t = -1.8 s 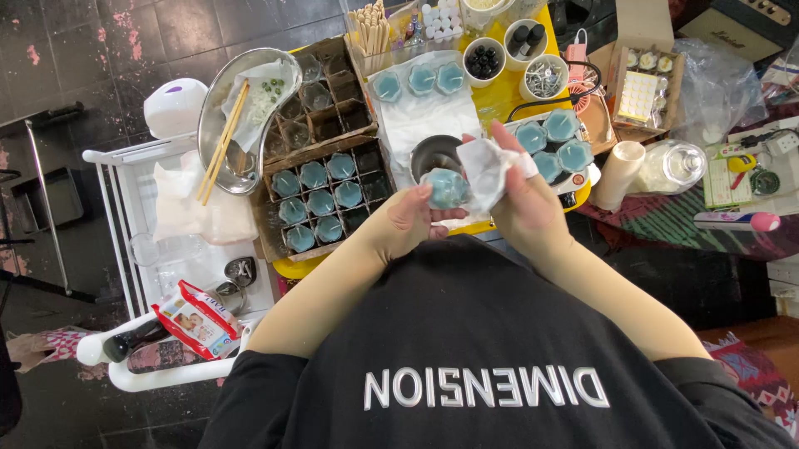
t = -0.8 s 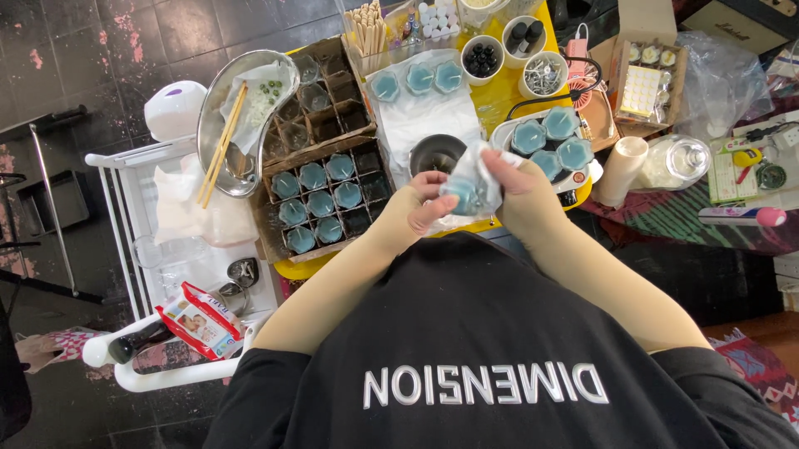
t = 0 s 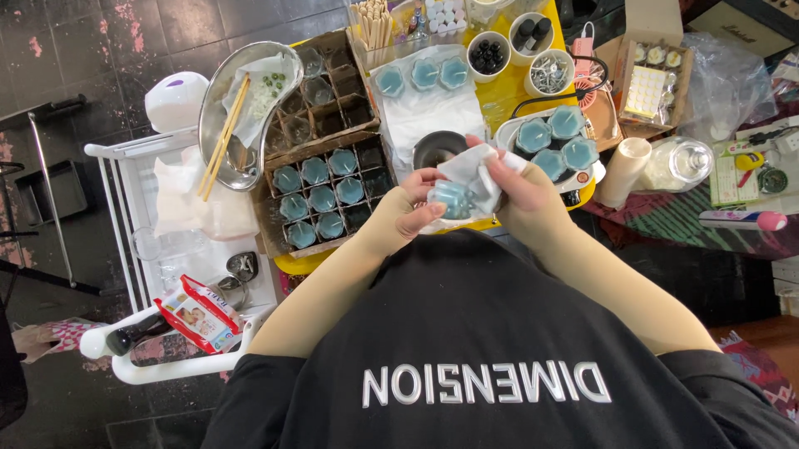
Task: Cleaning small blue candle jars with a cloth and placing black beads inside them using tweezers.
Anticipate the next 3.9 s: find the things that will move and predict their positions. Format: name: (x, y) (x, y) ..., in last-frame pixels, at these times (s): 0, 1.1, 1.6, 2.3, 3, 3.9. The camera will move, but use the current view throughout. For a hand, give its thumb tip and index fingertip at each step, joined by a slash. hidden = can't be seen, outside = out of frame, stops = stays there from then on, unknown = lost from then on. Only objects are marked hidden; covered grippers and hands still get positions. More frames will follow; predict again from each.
small blue candle jar: (452, 200) (433, 193) (457, 193) (440, 186) (427, 195) (447, 199)
white wiping cloth: (474, 172) (452, 186) (474, 205) (468, 177) (485, 171) (461, 222)
left hand: (439, 210)/(453, 205) (454, 207)/(438, 183) (462, 221)/(450, 176) (448, 207)/(435, 169) (405, 195)/(443, 187) (425, 198)/(461, 194)
right hand: (495, 160)/(467, 142) (465, 191)/(449, 170) (489, 166)/(453, 168) (476, 188)/(467, 159) (509, 164)/(488, 150) (479, 227)/(461, 234)

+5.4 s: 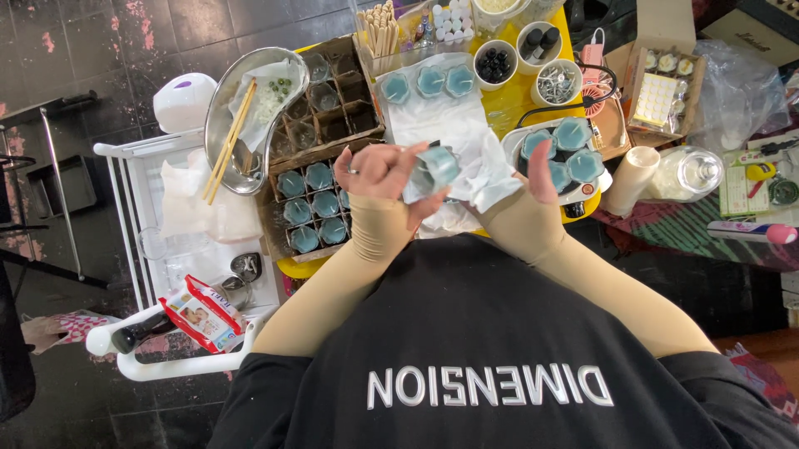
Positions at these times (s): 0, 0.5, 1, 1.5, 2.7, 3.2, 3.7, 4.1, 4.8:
small blue candle jar: (433, 168) (448, 218) (404, 122) (403, 126) (397, 122) stops
white wiping cloth: (482, 175) (473, 182) (470, 198) (477, 201) (469, 182) (461, 203) (464, 194) (477, 194) (480, 205)
left hand: (449, 194)/(426, 147) (430, 235)/(449, 204) (415, 138)/(395, 111) (415, 147)/(394, 113) (441, 180)/(444, 176) (467, 198)/(465, 167) (444, 175)/(445, 174) (385, 174)/(368, 158) (360, 174)/(325, 157)
right hand: (547, 143)/(465, 141) (488, 175)/(460, 171) (484, 199)/(472, 192) (486, 207)/(483, 185) (479, 189)/(476, 175) (471, 220)/(458, 173) (469, 192)/(460, 191) (486, 183)/(474, 179) (489, 196)/(480, 193)

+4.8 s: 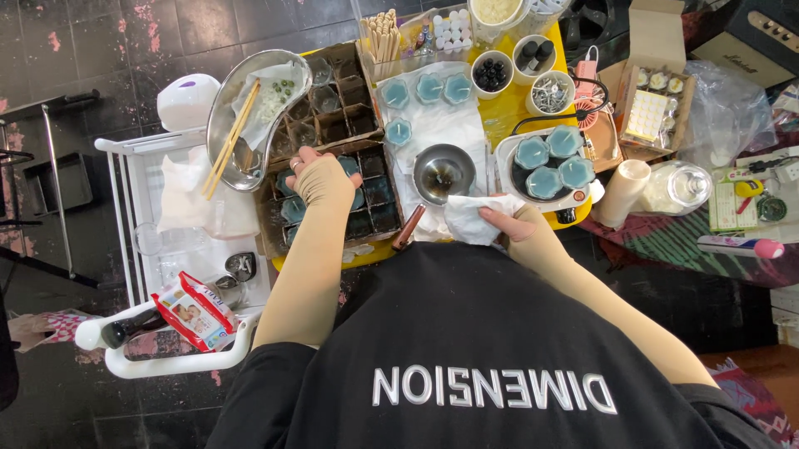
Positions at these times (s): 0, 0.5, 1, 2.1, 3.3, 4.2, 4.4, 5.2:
small blue candle jar: (347, 167) (335, 163) (395, 184) (449, 198) (440, 203) (443, 209) (443, 212) (432, 193)
white wiping cloth: (477, 217) (477, 216) (480, 223) (457, 180) (455, 201) (457, 195) (469, 194) (448, 178)
left hand: (359, 182)/(325, 163) (343, 172)/(323, 164) (376, 180)/(402, 174) (447, 203)/(438, 186) (425, 183)/(439, 193) (427, 196)/(442, 196) (429, 210)/(442, 199) (418, 192)/(426, 179)
right hand: (486, 209)/(477, 205) (485, 208)/(472, 206) (491, 213)/(485, 202) (476, 205)/(461, 169) (463, 207)/(456, 190) (467, 205)/(458, 194) (479, 187)/(471, 176) (467, 188)/(452, 175)

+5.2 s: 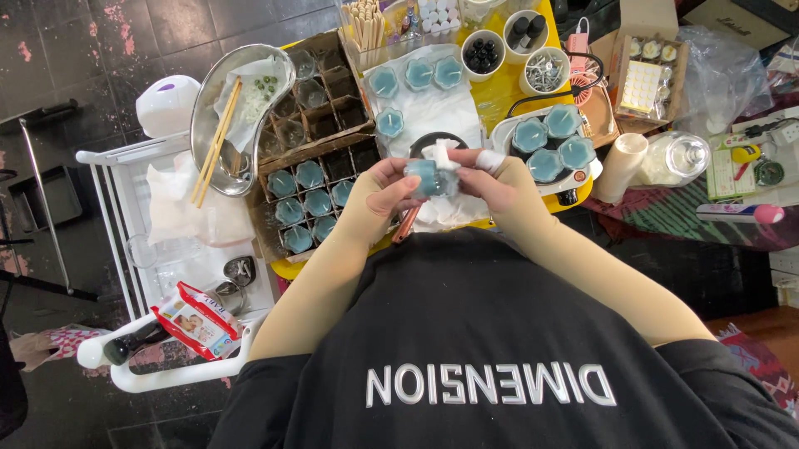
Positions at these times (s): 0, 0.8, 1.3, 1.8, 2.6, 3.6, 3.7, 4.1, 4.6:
small blue candle jar: (428, 178) (430, 182) (435, 187) (443, 200) (437, 197) (443, 180) (437, 179) (433, 198) (435, 184)
white wiping cloth: (443, 162) (486, 154) (454, 182) (467, 162) (441, 171) (471, 169) (488, 161) (444, 188) (470, 186)
left hand: (413, 179)/(420, 166) (426, 200)/(424, 161) (447, 208)/(436, 168) (439, 230)/(416, 156) (452, 218)/(417, 147) (451, 203)/(432, 166) (446, 199)/(430, 166) (451, 210)/(439, 177) (443, 206)/(428, 169)
right hand: (463, 171)/(447, 158) (496, 172)/(502, 167) (458, 201)/(446, 189) (480, 156)/(470, 152) (452, 186)/(446, 177) (481, 176)/(483, 160) (491, 174)/(492, 153) (462, 195)/(442, 184) (481, 189)/(466, 182)

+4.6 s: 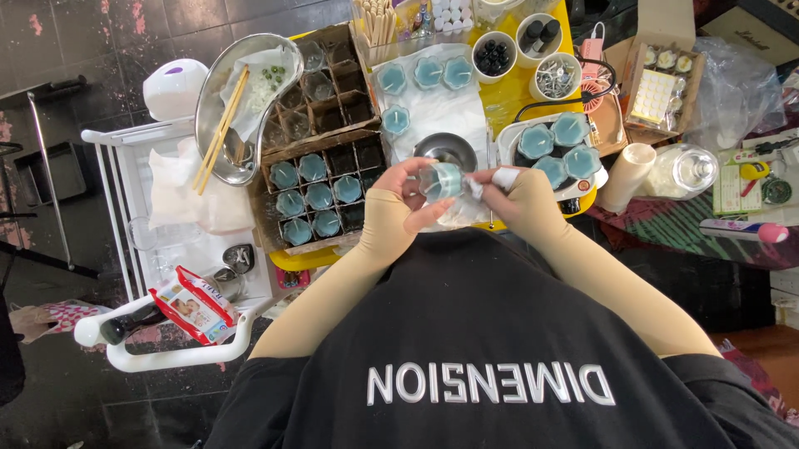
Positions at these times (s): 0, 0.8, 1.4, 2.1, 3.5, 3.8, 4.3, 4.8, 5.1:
small blue candle jar: (441, 182) (443, 175) (422, 168) (442, 185) (413, 161) (418, 187) (394, 197) stops
white wiping cloth: (476, 186) (468, 189) (487, 187) (465, 189) (473, 194) (491, 118) hidden hidden hidden
left hand: (447, 205)/(435, 166) (447, 198)/(427, 162) (413, 175)/(416, 163) (422, 183)/(451, 174) (388, 167)/(411, 157) (398, 186)/(417, 176) (379, 200)/(397, 192) (386, 198)/(401, 187) (390, 198)/(404, 189)
right hand: (486, 190)/(472, 182) (478, 179)/(457, 172) (504, 191)/(486, 171) (465, 211)/(471, 198) (480, 209)/(472, 191) (492, 118)/(496, 110) (498, 103)/(493, 106) (494, 109)/(496, 108) (489, 126)/(495, 120)

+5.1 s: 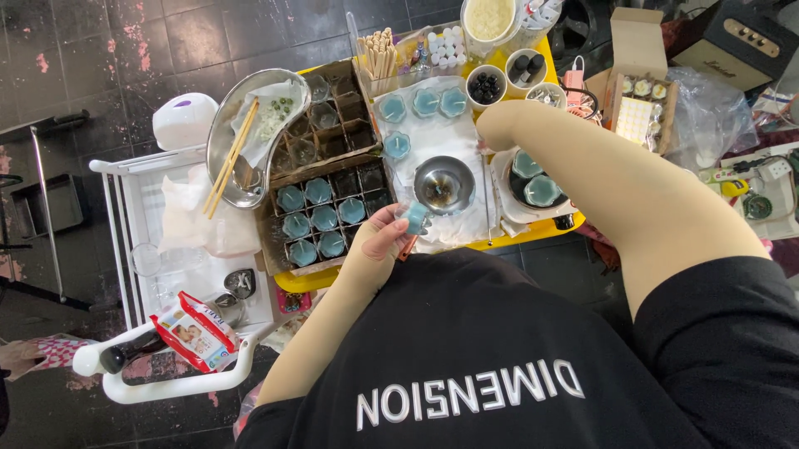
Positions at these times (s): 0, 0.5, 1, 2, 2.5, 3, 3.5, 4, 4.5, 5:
small blue candle jar: (415, 218) (430, 183) (436, 137) stops
white tissue sheet: (192, 216) (192, 216) (192, 216) (192, 216) (197, 213) (222, 210) (398, 243) (437, 263) (460, 257) (427, 250)
left hand: (402, 221)/(413, 211) (439, 200)/(424, 165) (447, 153)/(420, 134) (340, 245)/(319, 235) (199, 226)/(166, 234) (196, 226)/(190, 201) (361, 211)/(365, 183) (418, 252)/(418, 238) (445, 259)/(451, 241) (432, 247)/(432, 210)
right hand: (488, 149)/(493, 143) (550, 168)/(508, 151) (538, 261)/(520, 243) (473, 207)/(460, 208) (442, 243)/(430, 239) (436, 245)/(424, 236) (433, 227)/(436, 202) (470, 250)/(476, 220) (483, 243)/(490, 223) (445, 264)/(435, 225)

